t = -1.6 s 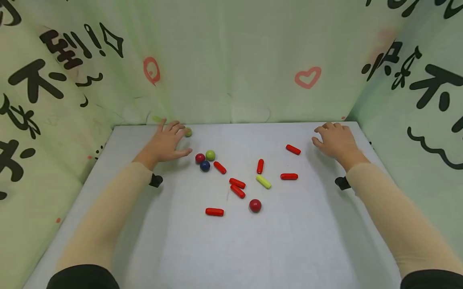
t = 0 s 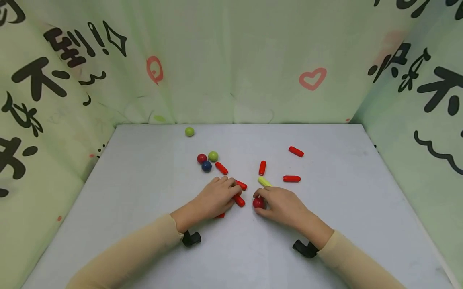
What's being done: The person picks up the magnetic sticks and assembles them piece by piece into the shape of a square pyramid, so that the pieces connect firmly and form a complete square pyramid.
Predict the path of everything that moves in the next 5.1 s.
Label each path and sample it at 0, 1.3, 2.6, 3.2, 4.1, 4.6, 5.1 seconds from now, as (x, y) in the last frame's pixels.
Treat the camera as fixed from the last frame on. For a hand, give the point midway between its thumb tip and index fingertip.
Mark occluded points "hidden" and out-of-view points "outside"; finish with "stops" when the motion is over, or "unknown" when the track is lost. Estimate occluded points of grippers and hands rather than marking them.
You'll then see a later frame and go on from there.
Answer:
red magnetic stick: (239, 200) (242, 202) (245, 201) (245, 201) (248, 197) (249, 199) (251, 201)
blue magnetic ball: (206, 166) (206, 166) (210, 171) (216, 181) (228, 194) (234, 195) (240, 195)
left hand: (244, 196) (239, 199) (217, 170) (222, 181) (236, 195) (242, 195) (244, 189)
right hand: (262, 203) (259, 202) (262, 203) (262, 202) (264, 200) (262, 201) (255, 197)

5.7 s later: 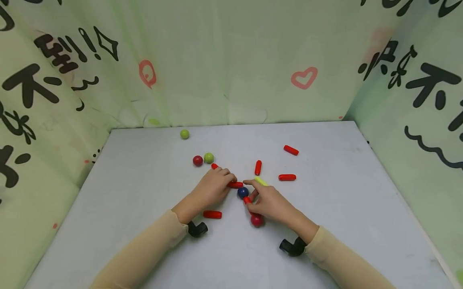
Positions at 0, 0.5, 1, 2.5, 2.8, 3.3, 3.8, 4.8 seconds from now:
red magnetic ball: (258, 220) (254, 214) stops
blue magnetic ball: (243, 193) (245, 186) (245, 185) (249, 184) stops
red magnetic ball: (198, 161) (198, 161) (198, 161) hidden hidden (202, 175) (215, 180) (223, 183)
left hand: (239, 183) (233, 185) (237, 184) (214, 165) (209, 164) (209, 174) (223, 180) (228, 182)
right hand: (251, 193) (252, 188) (253, 187) (255, 184) (256, 183) (256, 183) (257, 183) (249, 178)

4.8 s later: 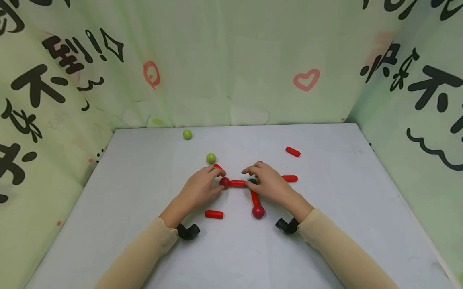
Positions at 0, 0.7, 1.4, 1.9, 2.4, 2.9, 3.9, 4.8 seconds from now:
red magnetic ball: (258, 212) (246, 223) (226, 222) (225, 224) (225, 224) (223, 218) (222, 207) (222, 207)
red magnetic stick: (255, 198) (251, 209) (240, 214) (238, 215) (238, 215) (236, 213) (237, 207) (237, 207)
blue magnetic ball: (252, 182) (253, 195) (253, 207) stops
red magnetic stick: (238, 184) (242, 187) (245, 190) (244, 192) (245, 196) (246, 195) stops
red magnetic ball: (225, 183) (231, 181) (241, 181) (240, 182) (239, 182) (241, 182) (246, 181) (246, 181)
red magnetic stick: (214, 214) (217, 211) (225, 188) (228, 185) (228, 186) (228, 184) (232, 181) (232, 181)
left hand: (230, 182) (224, 210) (233, 189) (236, 185) (233, 194) (234, 218) (227, 187) (217, 163)

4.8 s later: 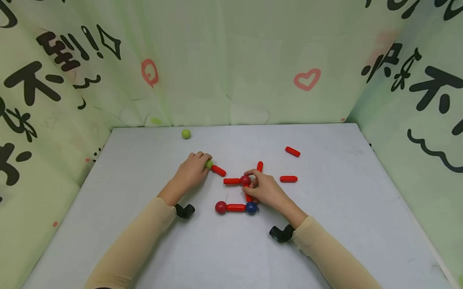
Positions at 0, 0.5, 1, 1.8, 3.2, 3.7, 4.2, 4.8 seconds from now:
red magnetic ball: (221, 208) (221, 208) (221, 208) (221, 208) (221, 208) (210, 195) hidden hidden
red magnetic stick: (236, 208) (236, 208) (236, 208) (236, 208) (236, 208) (221, 203) (214, 200) (214, 200)
blue magnetic ball: (251, 208) (251, 208) (251, 208) (251, 208) (251, 208) (233, 213) (223, 212) (221, 212)
red magnetic stick: (248, 197) (248, 197) (248, 197) (248, 197) (248, 197) (240, 200) (234, 202) (233, 202)
green magnetic ball: (209, 164) hidden hidden (218, 180) (218, 182) (224, 174) (226, 173) (227, 172)
red magnetic stick: (218, 171) (216, 172) (215, 167) (220, 170) (216, 168) (208, 170) (217, 175) (219, 179)
left hand: (216, 163) (217, 168) (215, 168) (230, 182) (220, 169) (213, 173) (221, 177) (223, 180)

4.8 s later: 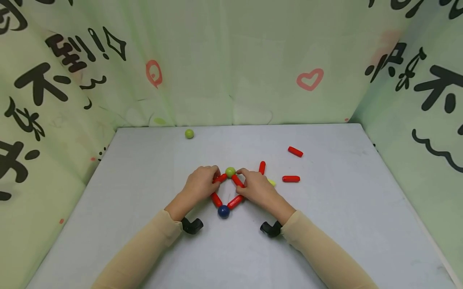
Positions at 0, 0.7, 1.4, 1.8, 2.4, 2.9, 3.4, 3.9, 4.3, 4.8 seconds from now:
red magnetic ball: hidden hidden (210, 187) (210, 188) (210, 189) (211, 189) (218, 190) (221, 193) (219, 197) (220, 198)
red magnetic stick: (216, 200) (216, 199) (216, 199) (216, 199) (216, 200) (221, 197) (229, 196) (235, 199) stops
blue magnetic ball: (224, 211) (223, 212) (223, 212) (223, 212) (224, 212) (233, 206) (243, 200) (249, 200) stops
red magnetic stick: (236, 201) (234, 203) (234, 203) (234, 203) (235, 203) (240, 194) (245, 187) (248, 187) stops
red magnetic ball: hidden (246, 194) (246, 194) (246, 194) (246, 194) (247, 183) (246, 175) stops
red magnetic stick: (237, 181) (238, 183) (238, 183) (238, 183) (238, 183) (236, 175) stops
red magnetic stick: (262, 167) (262, 169) (262, 170) (261, 168) (258, 165) (254, 162) (250, 166) stops
left hand: (225, 180) (222, 181) (218, 190) (218, 189) (223, 196) (225, 194) (231, 195) (234, 196) (228, 173) (227, 194)
right hand: (244, 180) (254, 174) (265, 173) (266, 171) (263, 165) (259, 163) (255, 168) (257, 168) (275, 175) (271, 184)

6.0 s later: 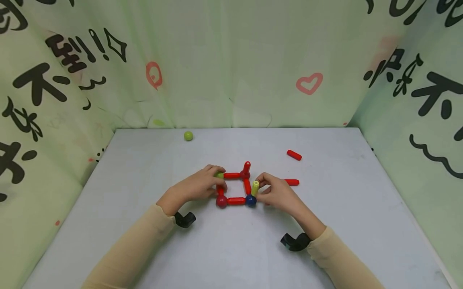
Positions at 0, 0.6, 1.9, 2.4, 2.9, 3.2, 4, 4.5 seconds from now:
red magnetic ball: (221, 201) (225, 202) (252, 206) stops
blue magnetic ball: (250, 201) (251, 196) (251, 179) stops
red magnetic stick: (247, 187) (247, 183) (237, 180) stops
red magnetic ball: (245, 175) (242, 172) (224, 181) stops
red magnetic stick: (231, 176) (230, 175) (223, 193) stops
green magnetic ball: (219, 176) (217, 175) (223, 208) (223, 208) (224, 208) stops
red magnetic stick: (220, 189) (220, 189) (251, 191) stops
red magnetic stick: (247, 168) (243, 164) (223, 172) stops
yellow-green magnetic stick: (255, 189) (255, 187) (250, 171) stops
red magnetic stick: (292, 182) (292, 182) hidden (275, 178) (262, 169) (261, 170) (260, 171) (259, 184)
right hand: (261, 189) (260, 191) (281, 176) (282, 181) (265, 169) (264, 170) (262, 171) (262, 184)

